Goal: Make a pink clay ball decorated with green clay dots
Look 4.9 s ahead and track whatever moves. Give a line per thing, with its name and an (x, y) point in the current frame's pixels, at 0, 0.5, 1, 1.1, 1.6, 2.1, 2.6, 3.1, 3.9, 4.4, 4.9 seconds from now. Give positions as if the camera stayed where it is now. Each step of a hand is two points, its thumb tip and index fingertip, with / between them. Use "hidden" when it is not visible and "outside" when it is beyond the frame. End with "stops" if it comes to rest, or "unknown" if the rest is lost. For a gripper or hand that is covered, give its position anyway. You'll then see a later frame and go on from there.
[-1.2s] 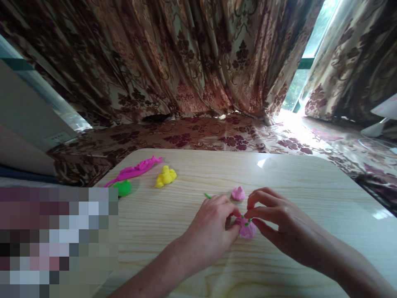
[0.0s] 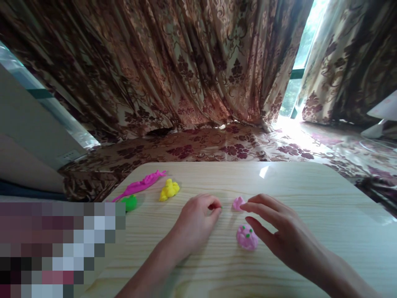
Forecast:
left hand: (220, 210)/(223, 215) (241, 220)/(248, 219) (241, 217)/(245, 228) (232, 210)/(236, 217) (222, 203)/(228, 196) (241, 211)/(244, 214) (241, 209)/(246, 204) (234, 204)/(241, 205) (213, 186)/(233, 187) (212, 184)/(239, 186) (208, 184)/(235, 182)
right hand: (252, 219)/(237, 209) (249, 224)/(236, 217) (250, 222)/(245, 226) (254, 213)/(253, 218) (252, 211)/(245, 214) (249, 215)/(246, 217) (252, 214)/(239, 206) (243, 218)/(229, 197) (235, 225)/(222, 202) (239, 217)/(229, 195) (235, 224)/(225, 200)

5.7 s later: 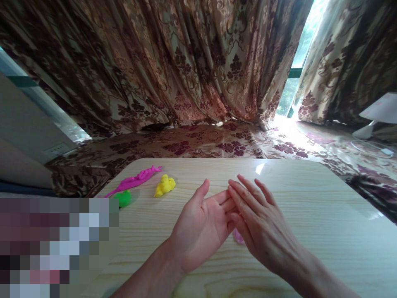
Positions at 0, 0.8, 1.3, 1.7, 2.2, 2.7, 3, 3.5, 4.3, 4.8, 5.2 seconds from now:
thin green clay strip: (204, 203) (204, 203) (204, 203) (204, 203) (204, 203) (204, 203) (204, 203) (204, 203) (205, 202) (232, 211) (240, 214)
small green clay dot: hidden hidden hidden hidden (239, 202) (244, 215) (246, 222) (250, 233) stops
left hand: (212, 181)/(240, 183) (211, 180)/(239, 183) (213, 182)/(239, 181) (210, 181)/(237, 181) (221, 194)/(236, 186) (241, 228)/(245, 208) (239, 233)/(245, 201) (239, 235)/(245, 202) (202, 206)/(201, 210) (228, 212)/(230, 215) (239, 213)/(242, 213)
right hand: (236, 214)/(226, 192) (239, 211)/(228, 188) (231, 222)/(218, 197) (234, 219)/(220, 198) (244, 206)/(238, 202) (261, 229)/(258, 240) (259, 228)/(255, 240) (259, 232)/(258, 239) (254, 218)/(258, 227) (245, 218)/(236, 203) (247, 219)/(236, 218)

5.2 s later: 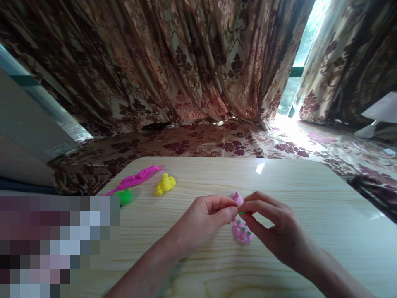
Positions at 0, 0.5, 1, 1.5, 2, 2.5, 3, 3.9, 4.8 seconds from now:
small green clay dot: hidden hidden (252, 198) (242, 204) (237, 206) hidden hidden hidden hidden
left hand: (239, 212)/(242, 212) (238, 213)/(238, 224) (229, 207)/(230, 211) (213, 199)/(212, 204) (240, 207)/(246, 207) (226, 195)/(238, 200) (213, 180)/(241, 181) (206, 179)/(234, 179) (209, 179)/(241, 182)
right hand: (247, 218)/(236, 216) (245, 217)/(236, 218) (254, 201)/(253, 202) (246, 206)/(241, 209) (243, 211)/(239, 210) (244, 213)/(231, 202) (240, 212)/(229, 188) (230, 227)/(221, 194) (234, 217)/(230, 186)

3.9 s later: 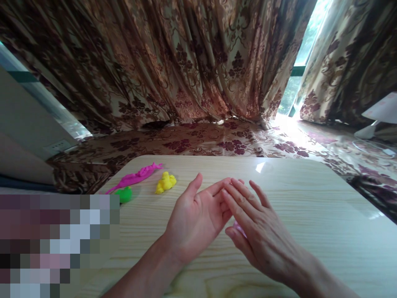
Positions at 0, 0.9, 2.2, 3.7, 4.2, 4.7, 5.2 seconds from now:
left hand: (208, 177)/(236, 178) (211, 178)/(243, 181) (206, 175)/(232, 176) (236, 226)/(242, 229) (237, 226)/(246, 231) (239, 225)/(246, 232) (233, 224)/(244, 231)
right hand: (231, 225)/(223, 193) (236, 215)/(232, 185) (234, 220)/(230, 188) (258, 232)/(254, 224) (255, 232)/(256, 230) stops

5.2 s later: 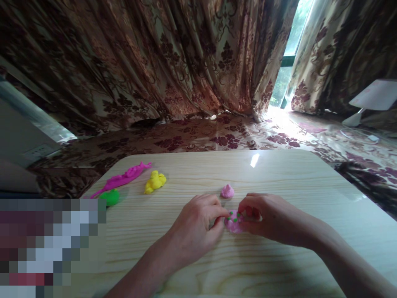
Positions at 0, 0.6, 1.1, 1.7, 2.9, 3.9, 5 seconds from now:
thin green clay strip: (201, 198) (200, 197) (221, 201) (225, 203) hidden hidden hidden
left hand: (221, 219)/(233, 225) (198, 199)/(200, 199) (218, 203)/(219, 206) (226, 203)/(226, 214) (205, 180)/(229, 181) (192, 175)/(221, 172) (191, 174)/(220, 169)
right hand: (243, 222)/(246, 223) (248, 208)/(248, 211) (234, 207)/(226, 198) (233, 208)/(224, 209) (233, 204)/(215, 185) (221, 216)/(208, 189) (218, 221)/(204, 192)

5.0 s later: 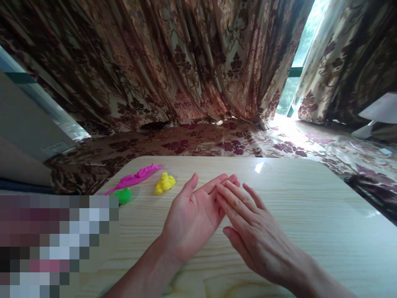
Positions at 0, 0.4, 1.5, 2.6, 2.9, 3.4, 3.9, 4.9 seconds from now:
left hand: (206, 178)/(233, 175) (210, 179)/(235, 179) (211, 179)/(238, 179) (203, 176)/(231, 174) (203, 176)/(233, 176) (209, 179)/(238, 182) (230, 196)/(242, 190) (239, 232)/(244, 238)
right hand: (230, 225)/(218, 196) (229, 222)/(220, 192) (233, 220)/(221, 192) (233, 220)/(220, 193) (230, 224)/(218, 198) (233, 219)/(224, 192) (238, 215)/(231, 188) (259, 235)/(254, 225)

